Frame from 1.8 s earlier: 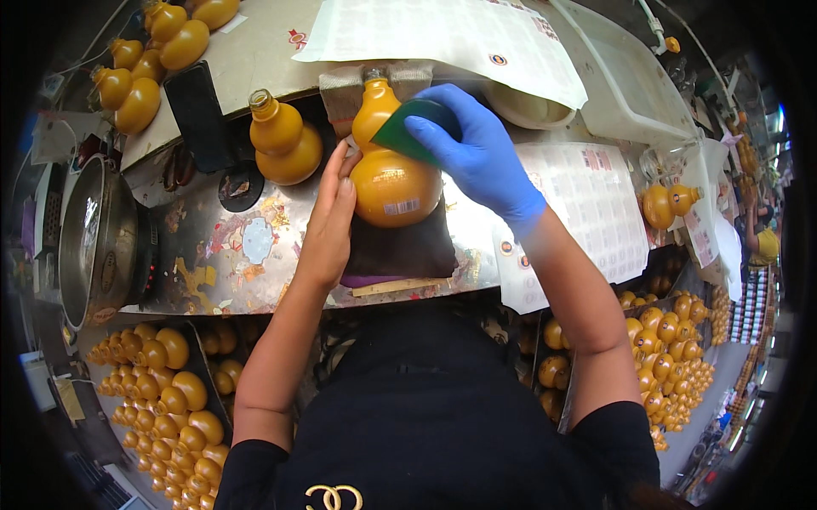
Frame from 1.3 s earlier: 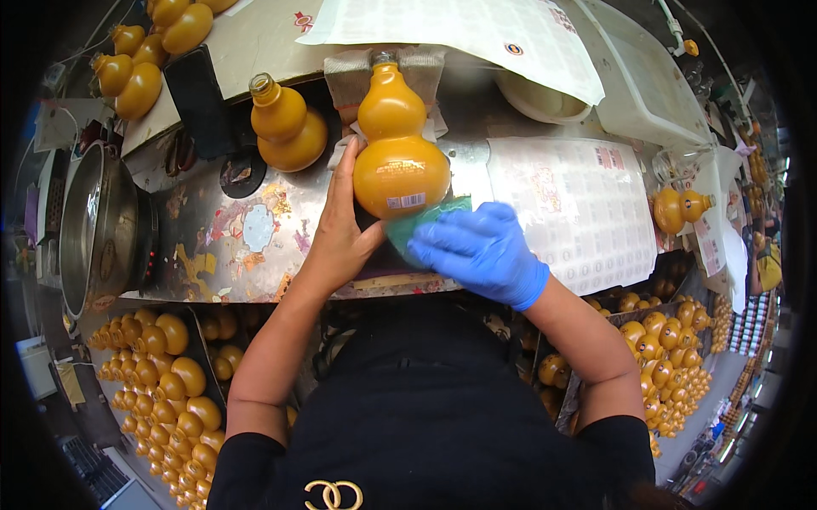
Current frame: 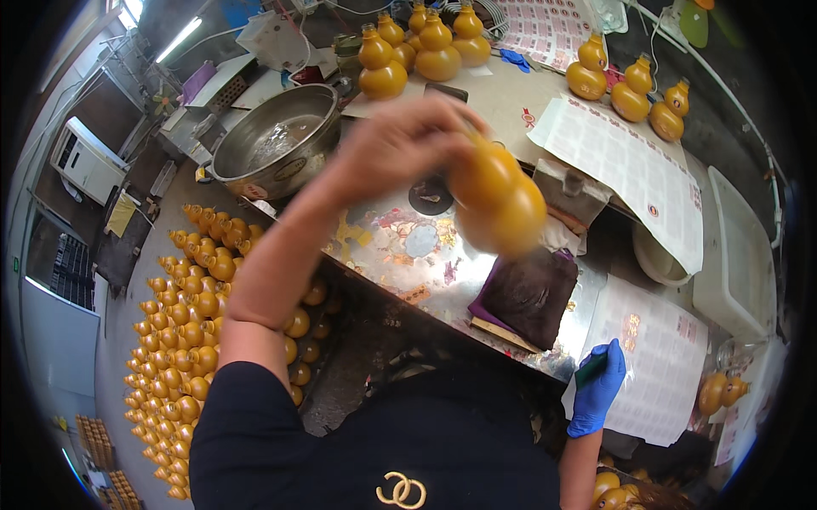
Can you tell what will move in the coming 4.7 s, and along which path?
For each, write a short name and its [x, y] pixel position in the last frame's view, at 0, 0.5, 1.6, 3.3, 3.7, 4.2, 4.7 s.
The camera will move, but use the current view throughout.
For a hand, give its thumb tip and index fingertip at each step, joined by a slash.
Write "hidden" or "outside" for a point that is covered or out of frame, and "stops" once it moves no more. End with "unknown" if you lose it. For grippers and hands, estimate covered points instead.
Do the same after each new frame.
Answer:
yellow gourd-shaped bottle: [495, 198] [252, 105] [247, 123] [552, 241] [550, 241] [546, 240] [556, 244]
green plastic scraper: [591, 370] [578, 362] [581, 366] [597, 399] [594, 444] [589, 445] [610, 413]
gold calligraphy decal: [629, 331] [629, 331] [629, 331] [631, 334] [625, 389] [617, 407] [602, 366]
left hand: [460, 145]/[456, 143] [240, 66]/[225, 72] [234, 88]/[224, 93] [519, 296]/[521, 215] [518, 294]/[520, 217] [518, 294]/[520, 219] [531, 288]/[537, 222]
right hand: [617, 342]/[600, 354] [603, 336]/[588, 345] [606, 339]/[590, 352] [616, 358]/[624, 345] [626, 416]/[615, 417] [615, 422]/[612, 414] [625, 359]/[624, 358]

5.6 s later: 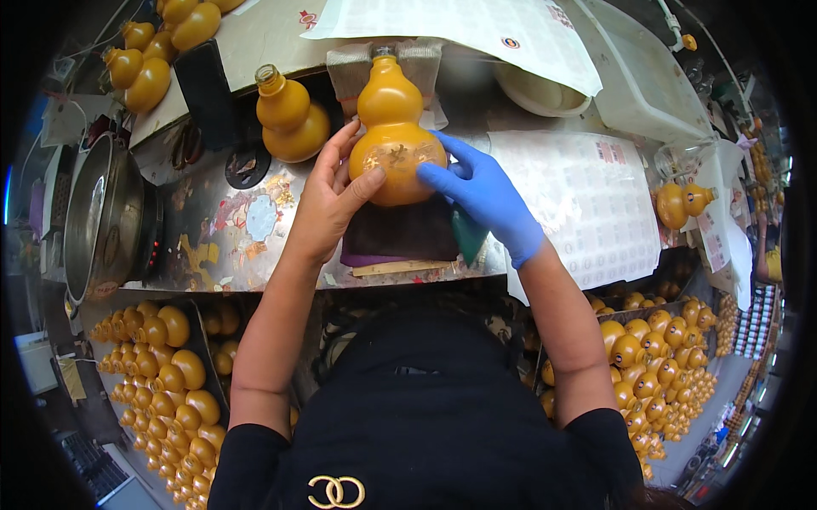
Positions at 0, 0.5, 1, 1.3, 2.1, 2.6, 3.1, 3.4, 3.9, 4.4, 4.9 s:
green plastic scraper: [467, 235] [467, 230] [464, 232] [460, 234] [477, 191] [461, 226] [458, 225] [439, 208] [458, 202] [386, 215] [487, 201]
left hand: [382, 168]/[358, 126] [382, 180]/[362, 129] [377, 176]/[361, 131] [394, 181]/[364, 127] [394, 160]/[349, 112] [384, 176]/[357, 117] [380, 175]/[357, 119] [378, 174]/[359, 123] [378, 172]/[362, 126] [361, 161]/[368, 133] [376, 151]/[366, 123]
right hand: [427, 162]/[431, 139] [424, 170]/[425, 140] [420, 175]/[425, 141] [417, 178]/[424, 142] [499, 177]/[482, 158] [427, 167]/[431, 145] [428, 171]/[430, 147] [433, 213]/[447, 181] [456, 198]/[467, 181] [390, 234]/[378, 218] [493, 157]/[473, 168]

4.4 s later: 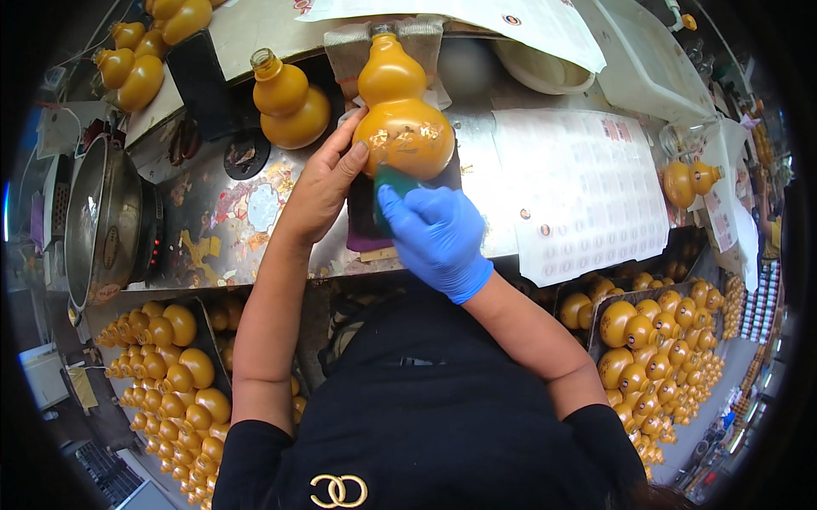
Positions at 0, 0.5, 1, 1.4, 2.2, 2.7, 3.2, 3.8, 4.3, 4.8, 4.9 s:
green plastic scraper: [392, 195] [496, 178] [484, 176] [476, 167] [475, 185] [435, 164] [473, 151] [463, 104] [421, 118] [428, 87] [424, 163]
gold calligraphy decal: [405, 135] [406, 142] [404, 147] [403, 146] [404, 149] [404, 149] [403, 148] [405, 148] [404, 161] [406, 141] [401, 140]
left hand: [364, 141]/[370, 114] [379, 129]/[367, 104] [372, 131]/[365, 106] [371, 128]/[367, 108] [355, 126]/[370, 118] [358, 121]/[362, 101] [347, 122]/[360, 108] [368, 119]/[359, 101] [365, 128]/[367, 109] [367, 124]/[383, 107] [368, 124]/[386, 105]
right hand: [397, 216]/[384, 199] [501, 132]/[479, 144] [445, 117]/[431, 139] [437, 108]/[422, 134] [438, 122]/[417, 135] [430, 159]/[448, 129] [474, 145]/[485, 129] [459, 96]/[458, 78] [416, 122]/[410, 95] [412, 94]/[415, 54] [427, 165]/[402, 132]

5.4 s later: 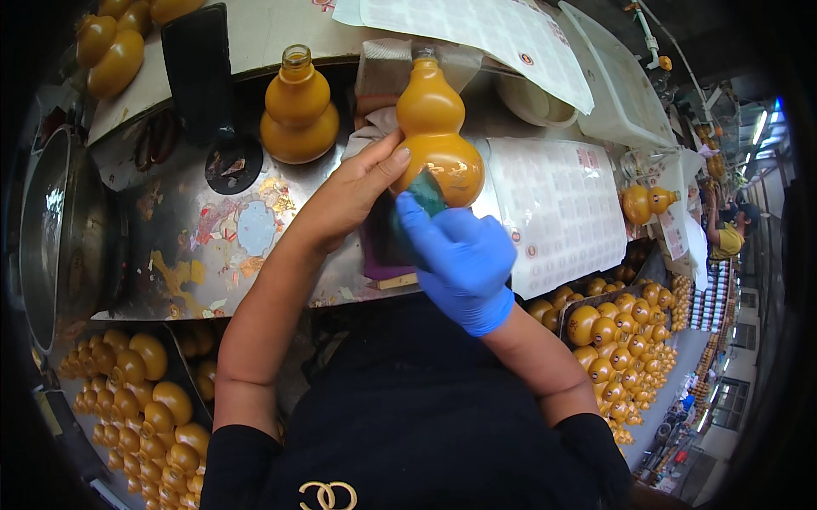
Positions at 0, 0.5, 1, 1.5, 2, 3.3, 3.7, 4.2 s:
yellow gourd-shaped bottle: [434, 138] [433, 146] [432, 149] [430, 143] [441, 143] [417, 140] [437, 148] [437, 148]
green plastic scraper: [419, 207] [443, 130] [438, 105] [452, 177] [477, 180] [525, 115] [542, 304] [529, 308]
gold calligraphy decal: [442, 167] [436, 179] [435, 174] [422, 177] [446, 181] [427, 167] [447, 168] [447, 168]
left hand: [409, 148]/[415, 130] [383, 157]/[402, 136] [373, 157]/[395, 139] [361, 161]/[380, 139] [419, 150]/[386, 117] [364, 141]/[362, 116] [305, 156]/[319, 128] [302, 174]/[317, 137]
right hand: [410, 242]/[405, 206] [438, 127]/[433, 98] [434, 108]/[428, 80] [469, 201]/[462, 194] [475, 175]/[491, 148] [511, 155]/[513, 130] [539, 259]/[533, 246] [542, 269]/[530, 259]

